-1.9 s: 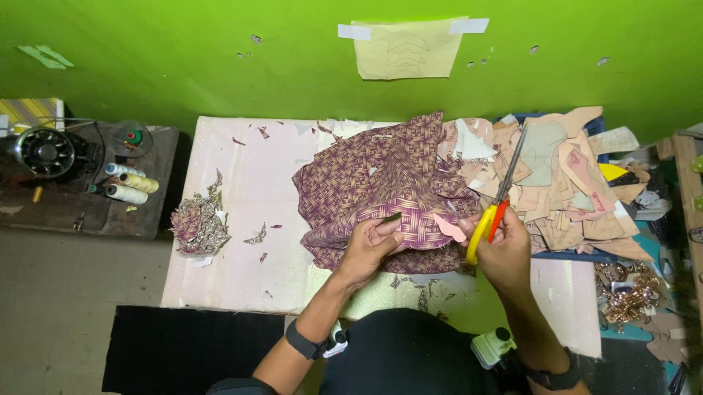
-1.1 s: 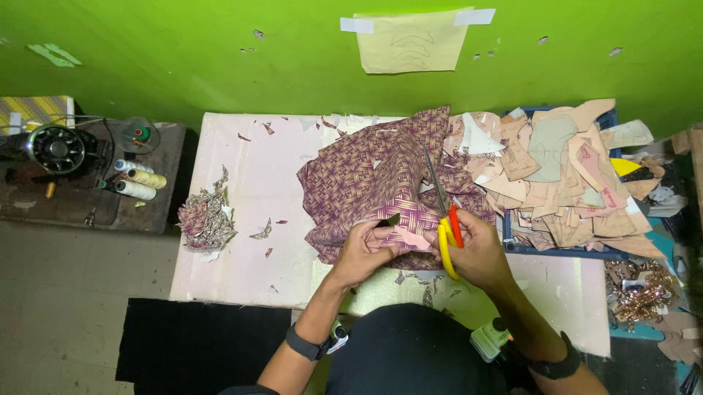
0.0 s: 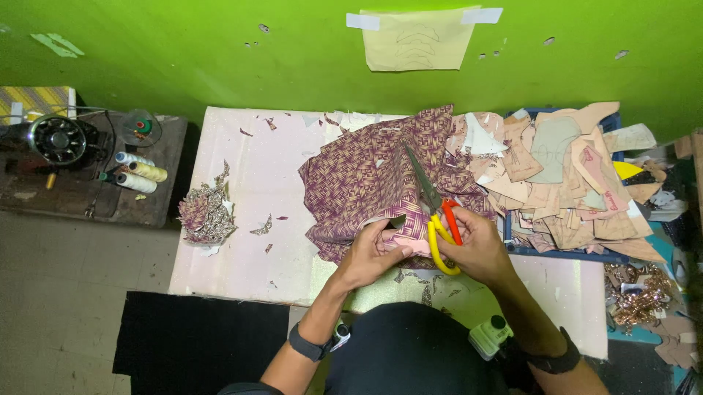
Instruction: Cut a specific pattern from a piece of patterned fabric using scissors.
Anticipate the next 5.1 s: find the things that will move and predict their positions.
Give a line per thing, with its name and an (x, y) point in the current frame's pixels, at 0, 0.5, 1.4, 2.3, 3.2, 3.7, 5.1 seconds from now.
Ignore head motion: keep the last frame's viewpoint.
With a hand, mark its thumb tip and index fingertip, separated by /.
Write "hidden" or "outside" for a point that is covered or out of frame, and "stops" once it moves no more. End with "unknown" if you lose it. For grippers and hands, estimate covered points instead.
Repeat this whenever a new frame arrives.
scissors with yellow and red handles: (435, 210) (454, 211) (469, 195) (459, 202) (458, 206) (456, 206) (434, 240)
small pink pattern template: (413, 245) (407, 232) (415, 232) (415, 242) (414, 239) (414, 239) (413, 197)
left hand: (409, 251)/(410, 228) (398, 235)/(394, 211) (409, 243)/(406, 210) (411, 254)/(406, 234) (409, 246)/(402, 223) (408, 243)/(404, 228) (409, 208)/(405, 189)
right hand: (433, 240)/(432, 221) (437, 227)/(442, 226) (429, 221)/(450, 216) (428, 229)/(445, 222) (427, 229)/(444, 223) (424, 229)/(442, 224) (434, 257)/(423, 264)

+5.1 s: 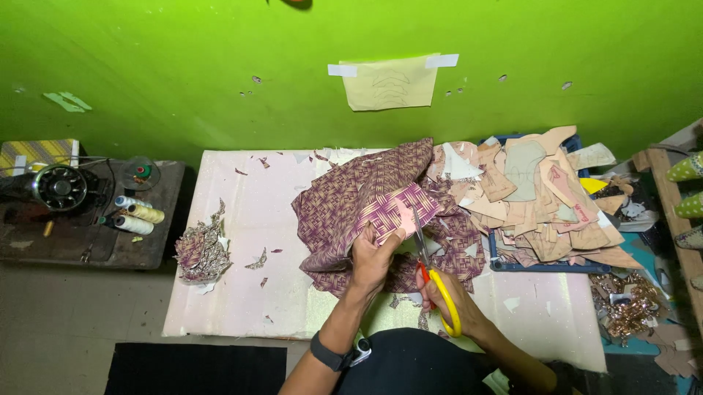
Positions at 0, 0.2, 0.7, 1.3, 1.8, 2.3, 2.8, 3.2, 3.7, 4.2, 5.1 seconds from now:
scissors with yellow and red handles: (427, 263) (426, 261) (428, 264) (432, 262) (436, 266) (439, 265) (443, 267) (444, 268) (445, 268) (449, 273) (456, 280)
small pink pattern template: (405, 223) (406, 222) (407, 222) (412, 227) (413, 233) (413, 234) (418, 239) (417, 240) (417, 245) (416, 251) (405, 263)
left hand: (402, 232)/(397, 216) (402, 233)/(398, 216) (402, 232)/(398, 215) (407, 237)/(404, 222) (408, 243)/(407, 229) (407, 242)/(406, 228) (409, 249)/(404, 234) (409, 249)/(402, 235) (408, 254)/(407, 234) (406, 259)/(407, 237) (392, 269)/(394, 249)
right hand: (427, 279)/(419, 288) (430, 279)/(418, 288) (431, 282)/(424, 296) (434, 280)/(426, 291) (438, 279)/(434, 297) (438, 279)/(443, 301) (445, 278)/(442, 298) (444, 277)/(449, 303) (449, 279)/(446, 302) (452, 284)/(449, 306) (459, 295)/(465, 311)

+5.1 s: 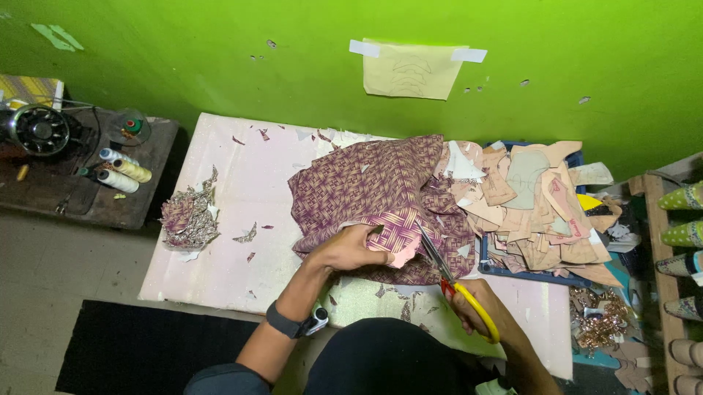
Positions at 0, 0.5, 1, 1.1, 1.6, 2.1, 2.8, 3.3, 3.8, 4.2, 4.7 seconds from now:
scissors with yellow and red handles: (448, 278) (455, 289) (457, 293) (457, 292) (461, 290) (459, 291) (451, 285) (473, 260) (451, 244) (454, 247) (458, 262)
purple and gold patterned fabric: (379, 201) (379, 211) (377, 218) (377, 219) (380, 220) (381, 219) (379, 215) (374, 207) (376, 213) (387, 222) (407, 233)
small pink pattern template: (403, 256) (394, 276) (384, 281) (384, 281) (385, 282) (387, 283) (388, 280) (403, 264) (402, 269) (398, 272) (409, 296)
left hand: (390, 260)/(393, 241) (377, 276)/(378, 264) (366, 277)/(388, 266) (366, 277)/(388, 265) (368, 277)/(387, 261) (368, 279)/(384, 267) (371, 276)/(388, 262) (387, 268)/(396, 246) (389, 274)/(389, 253) (402, 287)/(392, 245) (420, 303)/(403, 263)
right hand: (450, 292)/(454, 308) (463, 309)/(474, 310) (475, 313)/(482, 304) (473, 311)/(482, 303) (480, 308)/(486, 300) (490, 316)/(487, 298) (476, 322)/(466, 294) (441, 293)/(455, 282) (417, 259)/(431, 262) (419, 263)/(434, 262) (434, 287)/(447, 282)

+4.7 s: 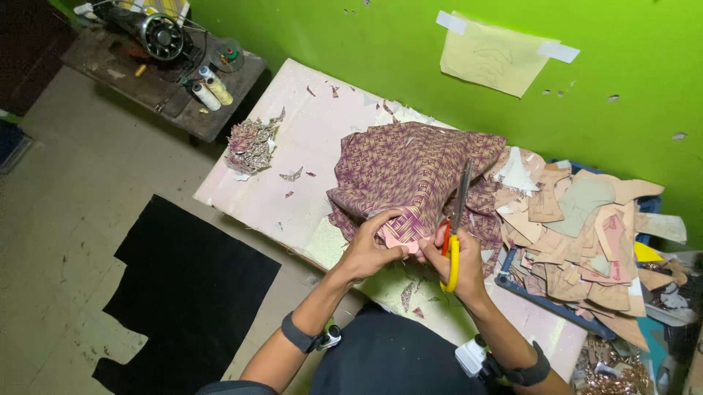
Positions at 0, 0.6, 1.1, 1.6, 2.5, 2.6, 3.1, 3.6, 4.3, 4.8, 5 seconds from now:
scissors with yellow and red handles: (454, 228) (479, 284) (466, 263) (456, 245) (455, 235) stops
purple and gold patterned fabric: (415, 187) (427, 186) stops
small pink pattern template: (398, 244) (404, 247) (398, 242) (395, 237) (394, 231) (394, 229) (395, 229) (394, 229) (399, 236) (406, 238) (406, 237)
left hand: (404, 251)/(402, 214) (404, 254)/(408, 216) (396, 248)/(407, 214) (394, 243)/(407, 209) (391, 237)/(407, 203) (391, 233)/(404, 199) (393, 235)/(405, 198) (391, 235)/(406, 197) (394, 243)/(411, 204) stops
right hand: (423, 243)/(437, 244) (484, 301)/(497, 300) (472, 278)/(479, 278) (464, 262)/(474, 258) (466, 255)/(468, 247) (468, 255)/(470, 247) (470, 254)/(465, 242) (471, 257)/(464, 244) (484, 268)/(458, 241) (484, 270)/(458, 240) (484, 276)/(467, 242)

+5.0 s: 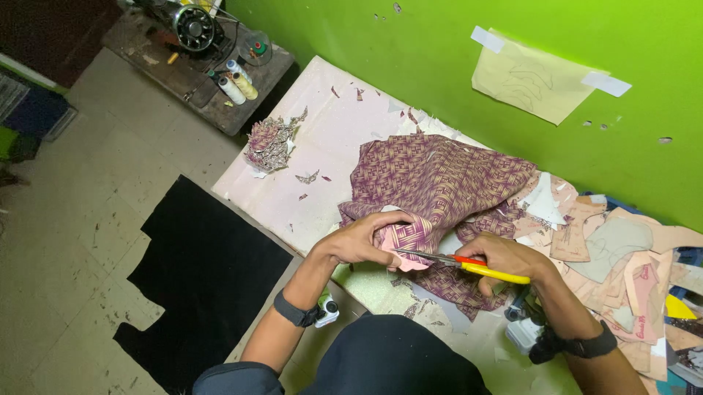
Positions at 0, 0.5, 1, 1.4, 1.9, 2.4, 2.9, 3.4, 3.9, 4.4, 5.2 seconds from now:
scissors with yellow and red handles: (454, 261) (453, 264) (451, 269) (452, 279) (457, 285) (459, 284) (542, 308) (622, 332) (656, 343) (662, 342) (651, 332)
purple and gold patterned fabric: (436, 199) (434, 198) (432, 200) (430, 204) (428, 212) (432, 215) (449, 235) stops
small pink pattern template: (403, 261) (412, 260) (422, 256) (428, 265) (443, 280) (450, 298) (458, 307) (523, 331) (547, 342) (559, 330) (549, 314)
left hand: (395, 266)/(416, 224) (403, 266)/(417, 222) (415, 265)/(419, 216) (425, 274)/(427, 222) (439, 288)/(442, 238) (448, 309)/(458, 249) (455, 318)/(463, 268) (543, 353)/(526, 289) (566, 367)/(546, 304) (547, 330)/(537, 291) (538, 302)/(537, 295)
right hand: (483, 307)/(469, 267) (473, 305)/(470, 275) (451, 291)/(465, 285) (472, 312)/(467, 301) (466, 313)/(468, 315) (456, 295)/(459, 310) (500, 329)/(518, 325) (552, 331)/(573, 336) (575, 338)/(598, 342) (587, 328)/(612, 339) (577, 321)/(603, 331)

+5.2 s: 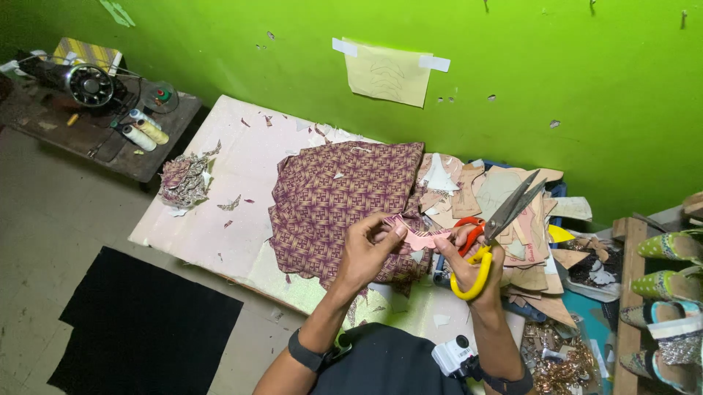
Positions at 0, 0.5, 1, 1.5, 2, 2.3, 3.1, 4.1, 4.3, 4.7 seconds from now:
scissors with yellow and red handles: (487, 234) (489, 235) (485, 238) (484, 236) (485, 234) (481, 232) (473, 234) (465, 233) (464, 240) (461, 269)
small pink pattern template: (416, 240) (418, 243) (414, 245) (413, 245) (413, 244) (412, 244) (408, 238) (411, 235) (406, 232) (400, 227)
left hand: (402, 229)/(404, 226) (410, 241)/(405, 226) (407, 235)/(403, 233) (405, 235)/(402, 232) (405, 237)/(399, 232) (405, 238)/(403, 231) (414, 249)/(407, 230) (417, 249)/(411, 218) (410, 245)/(407, 216) (406, 241)/(399, 212)
right hand: (440, 242)/(457, 244) (442, 246)/(458, 246) (438, 254)/(453, 248) (436, 258)/(450, 252) (440, 255)/(454, 248) (438, 251)/(453, 247) (434, 250)/(450, 248) (428, 249)/(445, 248) (431, 256)/(447, 254) (447, 281)/(458, 282)

